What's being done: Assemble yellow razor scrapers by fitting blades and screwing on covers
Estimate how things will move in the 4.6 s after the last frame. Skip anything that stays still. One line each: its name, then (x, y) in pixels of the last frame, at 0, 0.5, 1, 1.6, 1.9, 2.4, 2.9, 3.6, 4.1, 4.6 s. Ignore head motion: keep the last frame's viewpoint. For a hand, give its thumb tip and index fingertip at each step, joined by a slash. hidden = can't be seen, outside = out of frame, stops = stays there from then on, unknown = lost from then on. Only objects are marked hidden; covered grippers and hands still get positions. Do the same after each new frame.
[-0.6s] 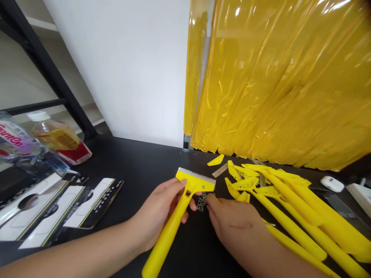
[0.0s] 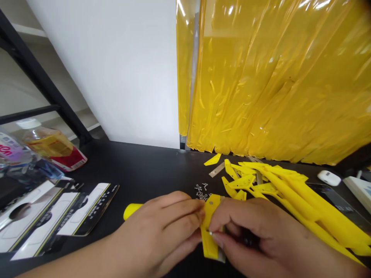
yellow razor scraper: (181, 221) (178, 219) (179, 220) (184, 240) (183, 238) (185, 254) (183, 250) (183, 240) (184, 241) (183, 234)
tiny silver fastener: (210, 232) (207, 229) (209, 240) (210, 254) (209, 251) hidden hidden (212, 262) hidden hidden
tiny silver fastener: hidden hidden hidden hidden hidden hidden hidden (209, 196) (212, 261) hidden
left hand: (203, 238)/(209, 225) (202, 234)/(208, 224) (202, 235)/(208, 226) (208, 269)/(222, 263) (205, 259)/(221, 246) outside outside/(215, 277) (208, 273)/(217, 256) (206, 262)/(214, 261) (206, 258)/(223, 245)
right hand: (222, 238)/(225, 254) (218, 231)/(211, 244) (226, 236)/(208, 236) (230, 257)/(211, 261) (223, 233)/(211, 235) (221, 201)/(208, 197) (219, 205)/(215, 207) (219, 205)/(219, 210) (220, 265)/(215, 269) (226, 248)/(199, 245)

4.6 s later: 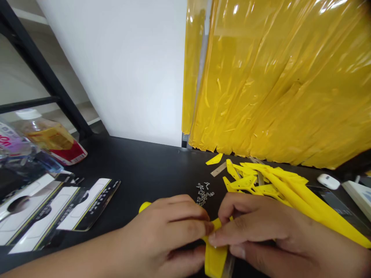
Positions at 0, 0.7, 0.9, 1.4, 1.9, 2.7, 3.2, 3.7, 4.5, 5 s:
yellow razor scraper: (188, 232) (186, 230) (185, 228) (180, 222) (171, 212) (171, 213) (171, 212) (172, 217) (178, 237) (178, 238)
left hand: (212, 257)/(229, 244) (203, 249)/(227, 232) (207, 241)/(221, 233) (198, 191)/(201, 194) (188, 177)/(188, 178) (190, 178)/(189, 182) (189, 178)/(189, 181) (191, 182)/(193, 188) (203, 201)/(206, 212) (203, 202)/(205, 211)
right hand: (232, 246)/(206, 243) (229, 243)/(212, 246) (221, 226)/(216, 236) (216, 191)/(219, 200) (220, 200)/(231, 215) (210, 213)/(215, 218) (211, 220)/(219, 224) (235, 202)/(240, 214) (233, 207)/(235, 216) (233, 208)/(232, 218)

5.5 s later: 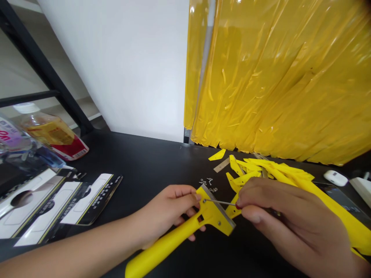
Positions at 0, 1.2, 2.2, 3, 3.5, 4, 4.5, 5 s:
small red and black screwdriver: (246, 206) (243, 210) (233, 212) (234, 210) (233, 209) (230, 210) (230, 212) (229, 207)
right hand: (241, 206)/(238, 215) (236, 213)/(236, 221) (239, 212)/(228, 218) (233, 210)/(225, 217) (236, 210)/(229, 219) (238, 216)/(226, 227) (238, 211)/(232, 223) (239, 215)/(227, 216)

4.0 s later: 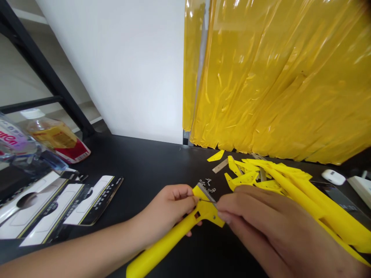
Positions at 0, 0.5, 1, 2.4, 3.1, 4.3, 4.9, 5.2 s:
yellow razor scraper: (179, 232) (179, 233) (179, 230) (179, 228) hidden (140, 157) stops
small red and black screwdriver: (225, 208) (225, 209) (224, 204) (233, 202) (258, 174) (234, 195) (254, 176) (248, 179)
yellow scraper handle: (272, 227) (272, 227) (272, 227) (272, 227) (272, 227) (196, 219) (181, 213) (180, 215)
yellow plastic blade cover: (232, 183) (232, 183) (232, 183) (232, 183) (232, 183) (232, 183) (232, 183) (239, 187)
right hand: (232, 213)/(221, 224) (232, 209)/(227, 220) (233, 212)/(221, 213) (228, 203)/(227, 209) (245, 176)/(246, 184) (227, 202)/(221, 193) (249, 178)/(245, 179) (244, 179)/(239, 180)

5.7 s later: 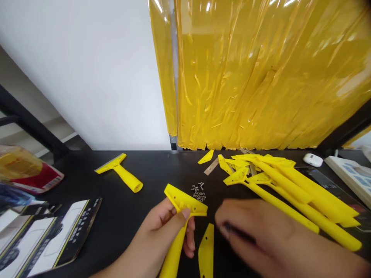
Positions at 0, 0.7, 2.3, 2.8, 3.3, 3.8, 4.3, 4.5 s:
small red and black screwdriver: (238, 232) hidden (240, 198) (236, 198) (240, 184) (233, 193) (224, 203) (225, 203)
yellow scraper handle: (178, 236) (171, 235) (185, 250) (182, 239) (172, 238) (179, 248) (180, 257) (180, 256)
steel razor blade: (212, 166) (214, 182) (223, 192) (221, 198) (216, 183) (223, 206) (214, 221) (213, 219)
left hand: (192, 205)/(191, 221) (187, 200)/(186, 215) (197, 204)/(195, 203) (196, 196)/(197, 201) (192, 193)/(191, 209) (205, 212)/(206, 223) (213, 221)/(212, 228) (212, 219)/(211, 228)
right hand: (229, 228)/(223, 236) (237, 195)/(217, 191) (229, 197)/(231, 201) (234, 202)/(232, 200) (228, 189)/(231, 193) (216, 196)/(221, 196) (207, 210)/(210, 213) (209, 208)/(213, 214)

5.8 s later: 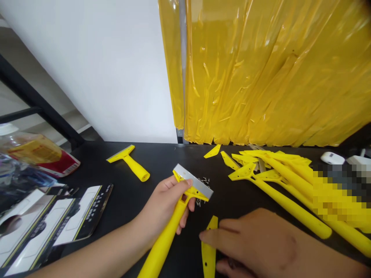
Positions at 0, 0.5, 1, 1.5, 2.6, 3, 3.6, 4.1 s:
small red and black screwdriver: (233, 263) (227, 248) hidden hidden hidden (226, 193) (224, 199) (237, 197)
yellow scraper handle: (172, 225) (174, 227) (177, 232) (203, 260) (192, 249) (189, 245) (184, 246) (184, 238)
yellow plastic blade cover: (209, 249) (222, 247) (238, 213) (235, 211) (222, 203) (221, 208) (212, 212) (206, 204)
steel razor blade: (194, 181) (196, 185) (201, 191) (232, 215) (220, 218) (217, 215) (217, 206) (212, 199)
left hand: (193, 178)/(191, 196) (197, 182)/(193, 195) (203, 188)/(201, 199) (231, 220)/(237, 231) (221, 213)/(220, 225) (219, 208)/(220, 220) (210, 200)/(215, 226) (195, 191)/(209, 231)
right hand: (222, 257)/(207, 246) (229, 266)/(225, 256) (223, 195)/(229, 208) (222, 189)/(224, 203) (217, 197)/(218, 201) (212, 201)/(201, 179) (205, 205)/(198, 199) (213, 196)/(212, 201)

